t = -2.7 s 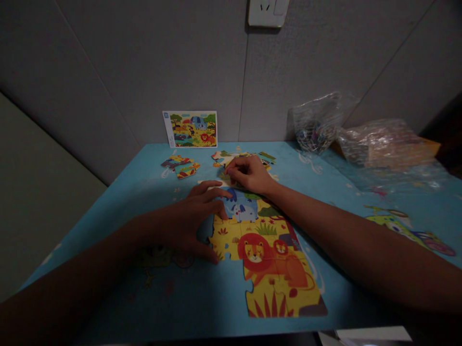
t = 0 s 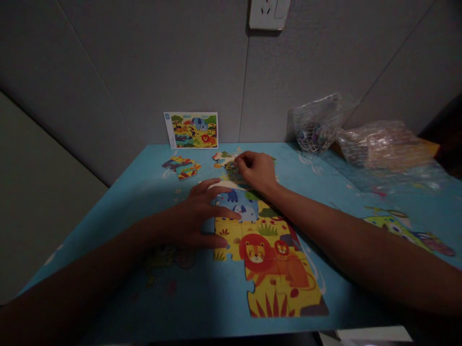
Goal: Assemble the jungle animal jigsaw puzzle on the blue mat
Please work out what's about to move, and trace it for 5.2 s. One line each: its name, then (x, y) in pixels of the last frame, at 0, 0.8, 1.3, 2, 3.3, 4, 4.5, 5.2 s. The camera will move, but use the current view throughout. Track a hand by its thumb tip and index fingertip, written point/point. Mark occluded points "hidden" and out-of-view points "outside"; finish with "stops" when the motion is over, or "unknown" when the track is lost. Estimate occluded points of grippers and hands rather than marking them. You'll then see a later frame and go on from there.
left hand: (224, 250)/(238, 221) (222, 228)/(229, 200) (221, 213)/(224, 188) (215, 177)/(201, 143) (207, 173)/(197, 152) (215, 182)/(207, 151) (214, 180)/(207, 158) (214, 181)/(210, 163)
right hand: (237, 161)/(235, 164) (234, 169)/(233, 165) (232, 172)/(232, 170) (229, 171)/(232, 161) (226, 175)/(225, 164) (225, 174)/(225, 169) (226, 177)/(221, 168) (222, 184)/(220, 171)

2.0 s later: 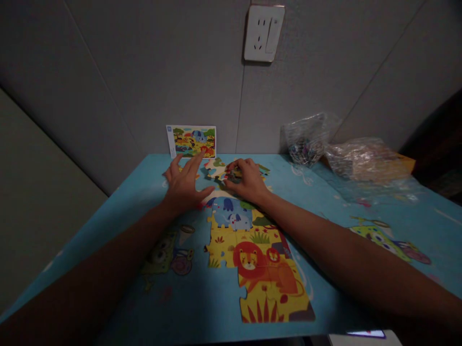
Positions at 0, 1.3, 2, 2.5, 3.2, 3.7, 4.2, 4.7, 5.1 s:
left hand: (213, 187)/(202, 154) (207, 182)/(197, 162) (213, 191)/(207, 162) (213, 189)/(207, 168) (213, 190)/(209, 173) (217, 188)/(210, 171) stops
right hand: (227, 181)/(230, 172) (224, 185)/(223, 174) (223, 184)/(223, 179) (224, 186)/(220, 178) (220, 193)/(218, 181) (219, 191)/(216, 173) (218, 192)/(218, 175) stops

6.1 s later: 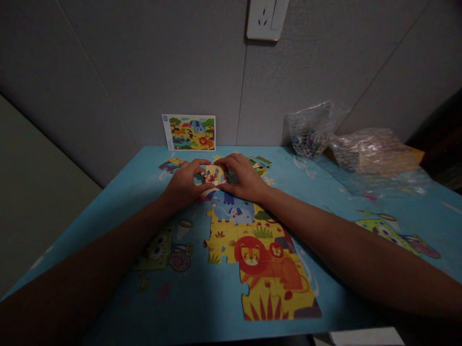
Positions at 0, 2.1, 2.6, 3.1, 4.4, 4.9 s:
yellow puzzle piece with dark animal markings: (213, 174) (185, 152) hidden hidden hidden hidden
cream puzzle piece with pink and green patches: hidden (233, 156) (219, 169) (195, 161) (199, 168) (199, 168)
left hand: (214, 183)/(209, 165) (181, 158)/(178, 161) (210, 177)/(206, 165) (192, 166)/(186, 156) (211, 187)/(211, 178) (210, 186)/(213, 174)
right hand: (217, 185)/(215, 166) (242, 155)/(241, 153) (230, 164)/(227, 161) (228, 174)/(227, 167) (235, 176)/(226, 166) (232, 173)/(225, 158)

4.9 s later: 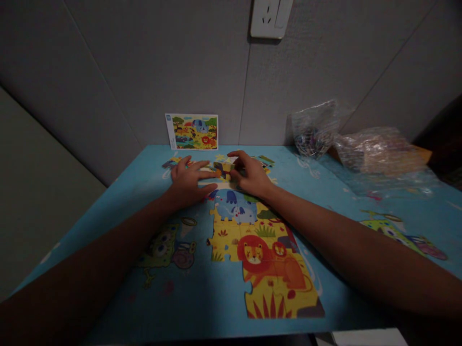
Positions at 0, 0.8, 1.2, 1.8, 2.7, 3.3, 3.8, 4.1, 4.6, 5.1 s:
yellow puzzle piece with purple and orange patches: (222, 171) (218, 178) (219, 176) (219, 176) (194, 178) (204, 209) (207, 202) (204, 170) (205, 168) hidden
left hand: (213, 185)/(216, 173) (215, 187)/(216, 158) (213, 184)/(216, 159) (214, 179)/(213, 160) (189, 166)/(187, 174) (209, 204)/(194, 198) (207, 206)/(200, 192) (202, 170)/(194, 162) (213, 178)/(208, 174) (215, 181)/(216, 170)
right hand: (235, 172)/(227, 157) (227, 180)/(215, 166) (229, 179)/(221, 160) (228, 175)/(222, 164) (233, 163)/(234, 170) (232, 164)/(233, 172) (250, 151)/(247, 157) (263, 155)/(263, 150) (236, 172)/(237, 157) (235, 172)/(238, 154)

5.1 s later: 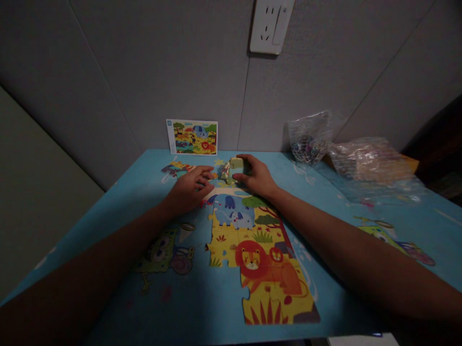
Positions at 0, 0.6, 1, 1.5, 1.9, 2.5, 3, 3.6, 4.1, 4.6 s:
cream puzzle piece with a green tree: (232, 169) (209, 172) (204, 170) (213, 180) (211, 181) (199, 175) (187, 175) stops
yellow puzzle piece with a toucan: (244, 167) (254, 156) (256, 160) (218, 165) (228, 158) (226, 169) (234, 173) (235, 174) (235, 168) (235, 168)
blue and yellow puzzle piece with a purple patch: (171, 170) (171, 170) (171, 170) (171, 170) (171, 170) (171, 170) (170, 169) (186, 159) (213, 184) (217, 190)
left hand: (214, 187)/(215, 175) (214, 175)/(206, 173) (207, 169)/(199, 165) (216, 185)/(209, 166) (214, 185)/(210, 173) (205, 178)/(205, 179) (176, 171)/(164, 169) (180, 160)/(179, 157) (208, 180)/(209, 179) (215, 198)/(221, 177)
right hand: (233, 177)/(236, 160) (250, 151)/(251, 159) (254, 154)/(254, 161) (224, 169)/(229, 178) (236, 160)/(238, 163) (233, 162)/(235, 166) (246, 168)/(247, 162) (238, 166)/(235, 167) (221, 184)/(230, 192) (222, 179)/(231, 190)

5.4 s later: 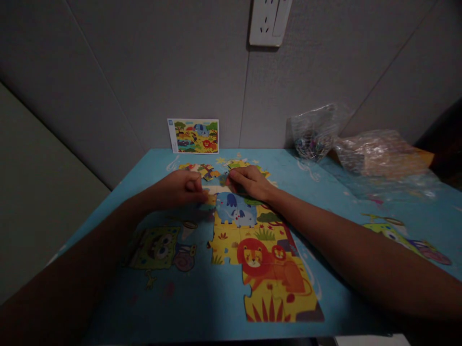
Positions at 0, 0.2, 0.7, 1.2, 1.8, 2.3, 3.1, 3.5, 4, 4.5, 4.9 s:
cream puzzle piece with a green tree: (189, 174) (189, 174) (189, 174) (189, 174) (188, 173) (187, 173) (170, 167) (169, 168) (167, 170) stops
blue and yellow puzzle piece with a purple patch: (205, 200) (203, 204) (194, 211) (189, 211) (194, 173) (178, 169) hidden hidden hidden hidden hidden
yellow and orange patterned puzzle piece: hidden hidden hidden hidden hidden hidden (189, 173) (190, 173) (187, 169) (202, 200) (203, 200)
left hand: (210, 196)/(194, 194) (208, 205)/(195, 201) (195, 230)/(198, 208) (190, 229)/(191, 210) (202, 182)/(198, 164) (186, 176)/(179, 164) (181, 169)/(168, 159) (195, 180)/(186, 172) (183, 164)/(180, 159) (205, 196)/(202, 192) (199, 212)/(203, 198)
right hand: (227, 172)/(230, 188) (228, 173)/(231, 189) (228, 174)/(231, 190) (228, 177)/(232, 188) (228, 172)/(232, 184) (247, 158)/(244, 165) (247, 159)/(243, 165) (246, 159)/(242, 165) (245, 159)/(242, 166) (233, 170)/(231, 175) (233, 168)/(233, 176)

